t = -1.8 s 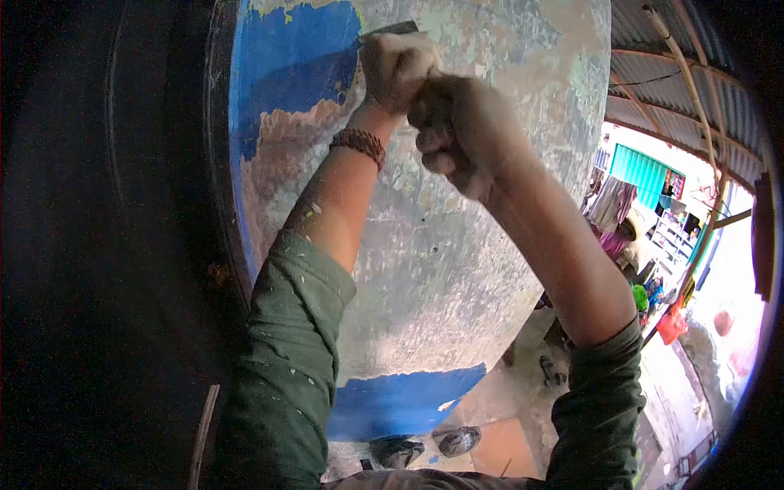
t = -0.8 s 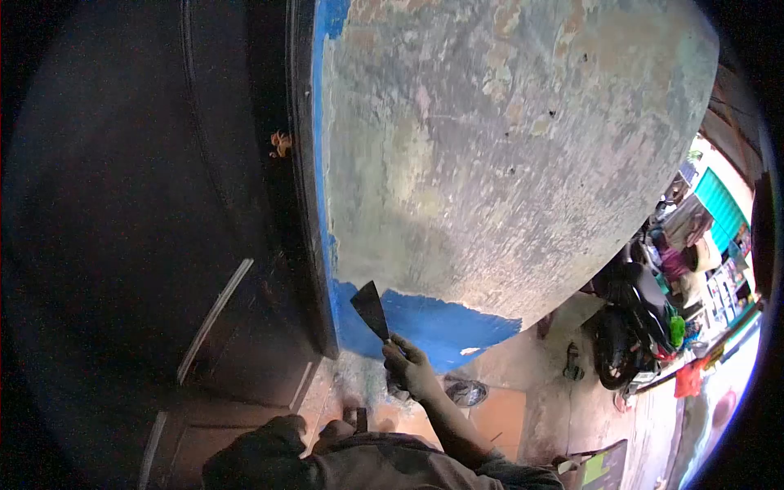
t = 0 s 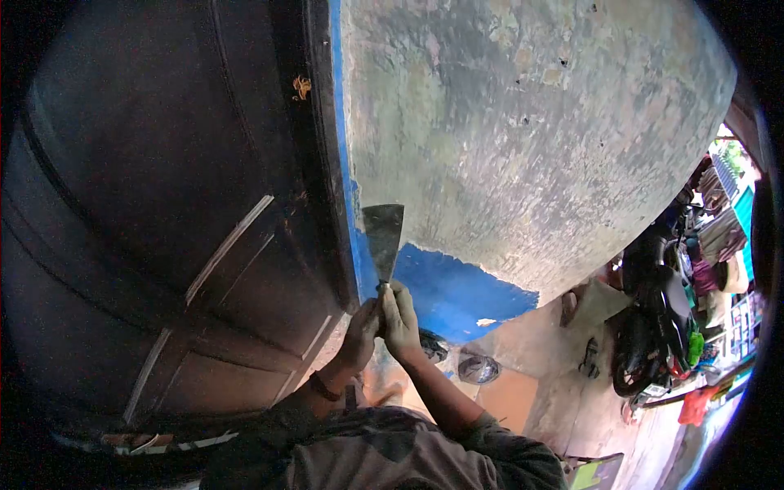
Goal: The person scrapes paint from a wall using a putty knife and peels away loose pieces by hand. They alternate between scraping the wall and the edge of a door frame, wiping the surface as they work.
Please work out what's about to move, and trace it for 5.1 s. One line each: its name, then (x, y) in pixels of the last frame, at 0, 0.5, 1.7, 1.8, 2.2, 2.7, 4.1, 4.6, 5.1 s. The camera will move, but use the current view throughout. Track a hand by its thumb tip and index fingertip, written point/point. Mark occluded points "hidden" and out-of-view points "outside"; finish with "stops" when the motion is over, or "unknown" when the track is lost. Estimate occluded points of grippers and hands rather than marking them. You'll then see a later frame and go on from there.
wooden-handled metal putty knife: (383, 269) (341, 141) (343, 45) (343, 50) (342, 66) (335, 59) (349, 52) (351, 42) (360, 110)
left hand: (378, 303)/(389, 302) (324, 173)/(338, 182) (318, 73)/(332, 92) (318, 79)/(333, 99) (324, 95)/(335, 106) (312, 91)/(324, 99) (330, 85)/(347, 93) (330, 66)/(351, 80) (342, 143)/(355, 158)
right hand: (387, 292)/(386, 281) (372, 146)/(359, 108) (339, 32)/(340, 13) (338, 35)/(341, 14) (342, 48)/(343, 27) (335, 44)/(337, 24) (347, 34)/(352, 20) (346, 21)/(351, 10) (354, 105)/(354, 86)

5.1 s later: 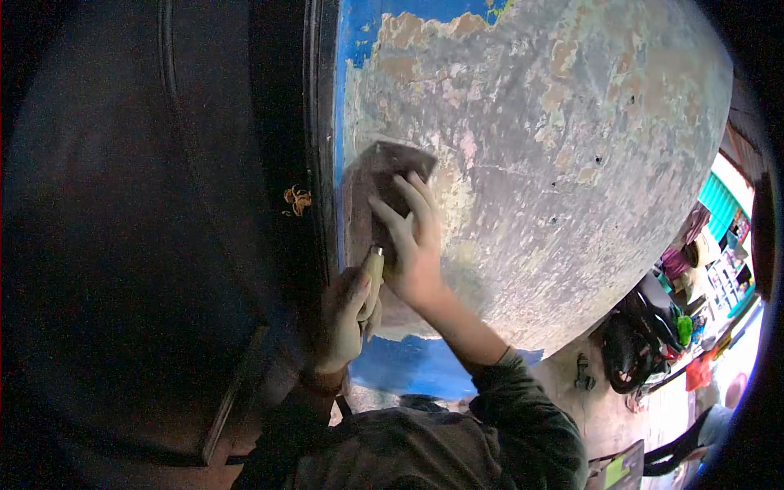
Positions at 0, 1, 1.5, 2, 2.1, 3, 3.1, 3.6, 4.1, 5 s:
wooden-handled metal putty knife: (381, 233) (443, 171) (474, 80) (480, 49) (486, 58) outside (423, 3) outside outside outside
left hand: (361, 274)/(376, 289) (391, 251)/(381, 243) (459, 144)/(431, 75) (458, 123)/(426, 55) (461, 128)/(430, 59) (457, 122)/(416, 53) (454, 128)/(418, 57) (415, 170)/(387, 112) (352, 143)/(320, 91) unknown
right hand: (378, 230)/(373, 203) (459, 206)/(443, 175) (513, 76)/(501, 69) (510, 32)/(518, 46) (526, 47)/(524, 51) outside outside outside outside outside

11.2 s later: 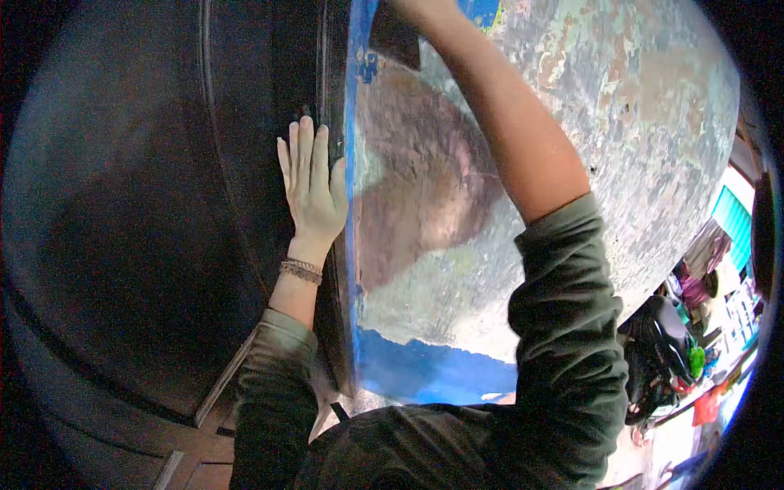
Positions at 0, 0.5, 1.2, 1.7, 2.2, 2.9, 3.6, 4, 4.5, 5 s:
wooden-handled metal putty knife: hidden (395, 26) (451, 57) (440, 69) (403, 234) (438, 311) (460, 278) (418, 188) (407, 167) (397, 162)

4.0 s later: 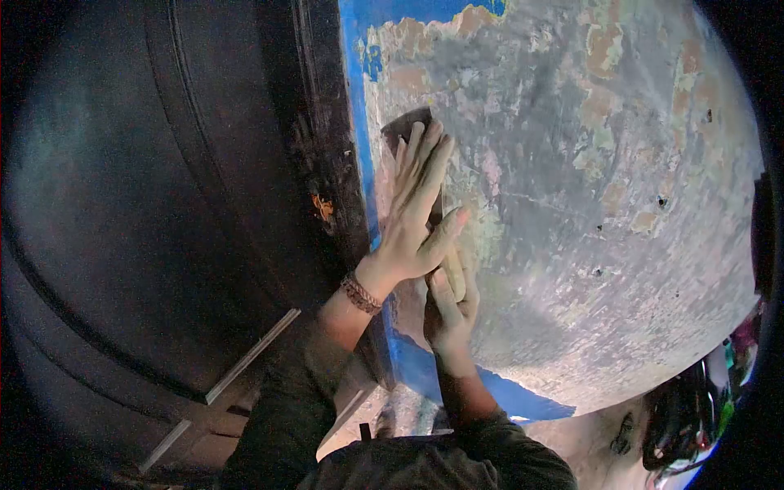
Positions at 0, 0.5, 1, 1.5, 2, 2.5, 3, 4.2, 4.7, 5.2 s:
wooden-handled metal putty knife: (434, 208) (418, 184) (408, 177) (391, 165) (395, 159) (393, 170) (398, 164) (403, 165) (388, 162) (392, 178)
left hand: (463, 206)/(447, 134) (434, 177)/(420, 111) (417, 172)/(419, 106) (396, 163)/(406, 93) (407, 151)/(415, 85) (406, 149)/(418, 85) (413, 149)/(420, 81) (413, 151)/(419, 88) (397, 150)/(408, 91) (396, 170)/(403, 109)
right hand: (443, 272)/(443, 238) (435, 229)/(425, 191) (420, 226)/(417, 189) (397, 213)/(398, 176) (400, 209)/(402, 176) (371, 226)/(388, 184) (398, 215)/(402, 181) (410, 205)/(404, 180) (397, 215)/(382, 186) (403, 232)/(392, 203)

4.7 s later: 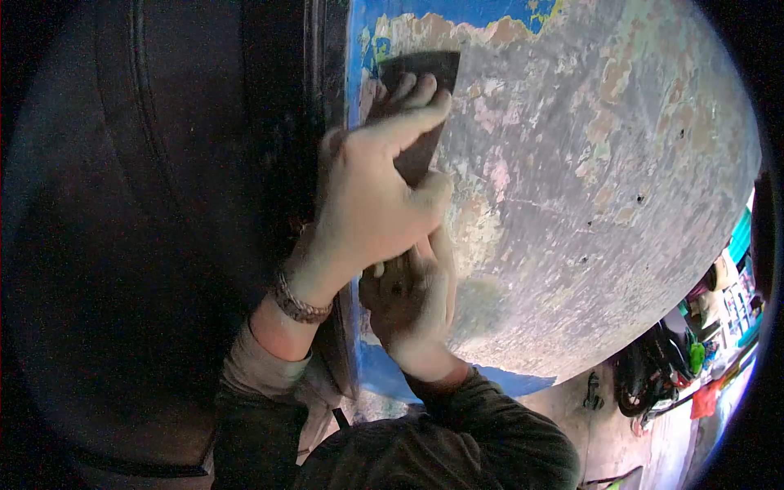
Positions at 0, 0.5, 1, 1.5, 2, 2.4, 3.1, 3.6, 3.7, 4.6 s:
wooden-handled metal putty knife: (410, 174) (408, 191) (418, 167) (428, 160) (423, 162) (424, 172) (407, 148) (409, 174) (412, 146) (424, 112)
left hand: (422, 161)/(438, 94) (417, 183)/(432, 114) (429, 154)/(433, 90) (440, 142)/(442, 77) (433, 144)/(433, 81) (434, 148)/(436, 87) (424, 126)/(436, 65) (429, 143)/(441, 81) (430, 131)/(440, 70) (441, 94)/(445, 40)
right hand: (428, 234)/(391, 200) (427, 251)/(395, 218) (455, 239)/(421, 192) (467, 220)/(426, 176) (454, 220)/(417, 177) (448, 214)/(411, 194) (428, 202)/(397, 170) (385, 231)/(411, 181) (382, 221)/(410, 166) (468, 176)/(422, 138)

